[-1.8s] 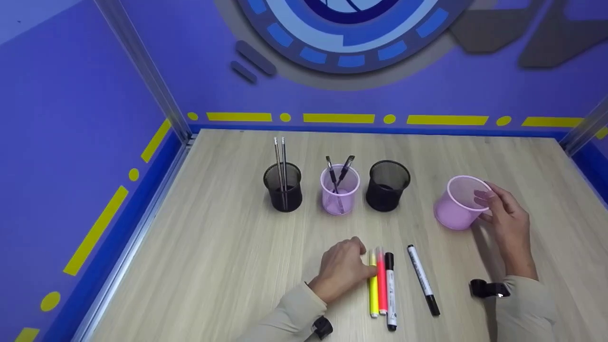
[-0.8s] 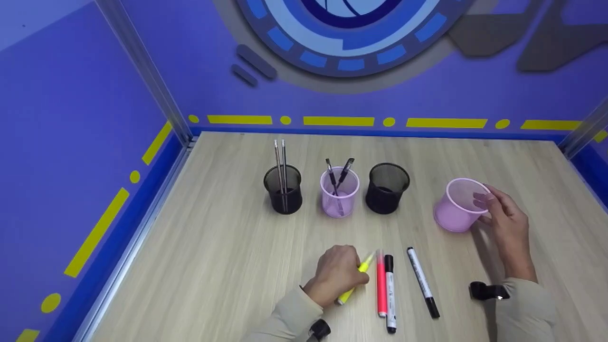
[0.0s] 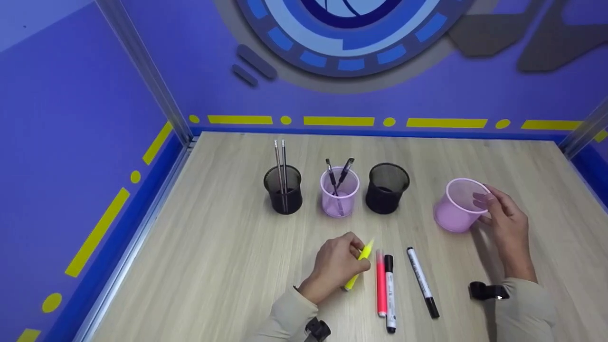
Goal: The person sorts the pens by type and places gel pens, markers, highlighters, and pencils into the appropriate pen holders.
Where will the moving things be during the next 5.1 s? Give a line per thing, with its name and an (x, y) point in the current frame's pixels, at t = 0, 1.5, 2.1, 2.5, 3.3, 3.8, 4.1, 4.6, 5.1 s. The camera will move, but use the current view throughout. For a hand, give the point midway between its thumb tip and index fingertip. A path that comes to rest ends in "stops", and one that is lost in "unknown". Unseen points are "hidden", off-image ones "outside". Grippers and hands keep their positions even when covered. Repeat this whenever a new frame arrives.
yellow highlighter: (360, 264) (403, 209) (418, 194) (433, 180) (454, 169) (454, 175) (457, 181) (455, 194) (455, 201)
left hand: (366, 261) (405, 211) (421, 194) (436, 180) (455, 168) (456, 175) (459, 179) (462, 184) (462, 184)

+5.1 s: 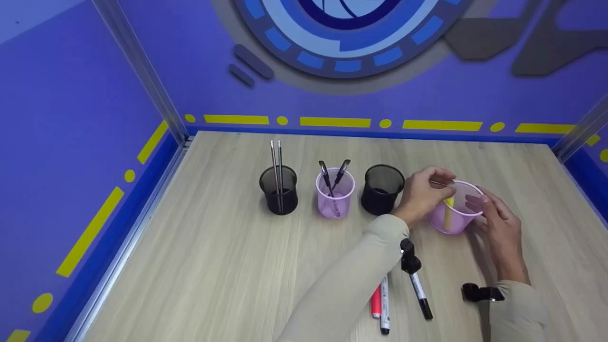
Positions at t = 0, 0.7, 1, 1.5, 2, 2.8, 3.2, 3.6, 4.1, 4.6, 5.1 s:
pink highlighter: (376, 299) (376, 299) (376, 299) (376, 299) (376, 299) (376, 299) (376, 299) (379, 287) (375, 278) (368, 276) (369, 274)
left hand: (456, 186) (442, 188) (436, 193) (426, 201) (416, 218) (389, 239) (380, 248) (378, 258) (374, 252) (371, 258) (372, 264)

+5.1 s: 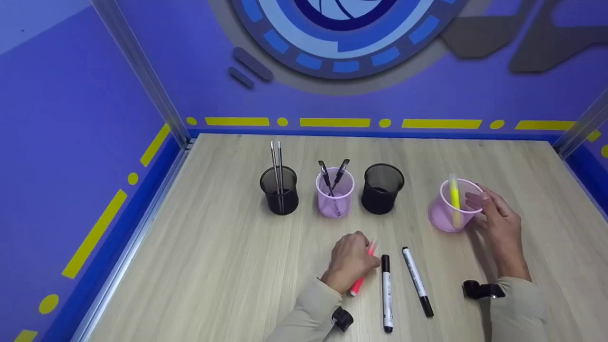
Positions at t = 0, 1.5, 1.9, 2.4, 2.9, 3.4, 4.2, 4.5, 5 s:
pink highlighter: (365, 269) (376, 240) (386, 229) (401, 212) (413, 198) (423, 187) (442, 176) (444, 174) (444, 180)
left hand: (373, 262) (383, 230) (392, 220) (405, 203) (415, 188) (426, 179) (444, 170) (446, 167) (445, 172)

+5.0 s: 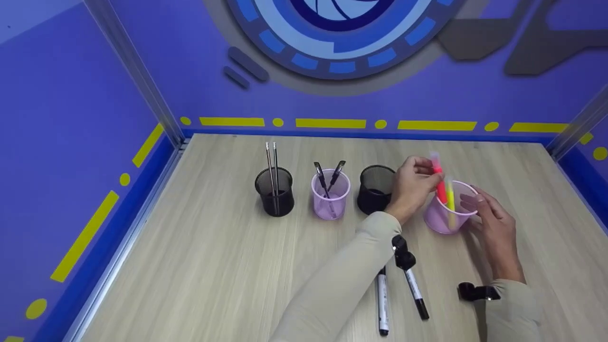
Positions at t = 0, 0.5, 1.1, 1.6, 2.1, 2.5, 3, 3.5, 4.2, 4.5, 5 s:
pink highlighter: (440, 182) (442, 191) (441, 201) stops
left hand: (440, 174) (444, 181) (445, 185) (443, 184) (439, 185) (430, 193) (421, 206) (406, 228) (389, 257) (387, 264) (387, 263)

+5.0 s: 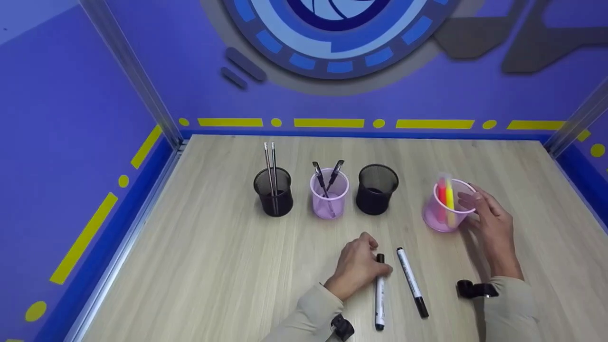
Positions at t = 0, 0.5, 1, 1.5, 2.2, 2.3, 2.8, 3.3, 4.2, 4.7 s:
white marker with black cap: (380, 292) (377, 290) (373, 289) (377, 279) (381, 260) (381, 257) (380, 250) (380, 233) (379, 208) (377, 196)
left hand: (386, 262) (383, 268) (386, 273) (389, 262) (388, 246) (388, 243) (388, 234) (387, 219) (386, 193) (382, 183)

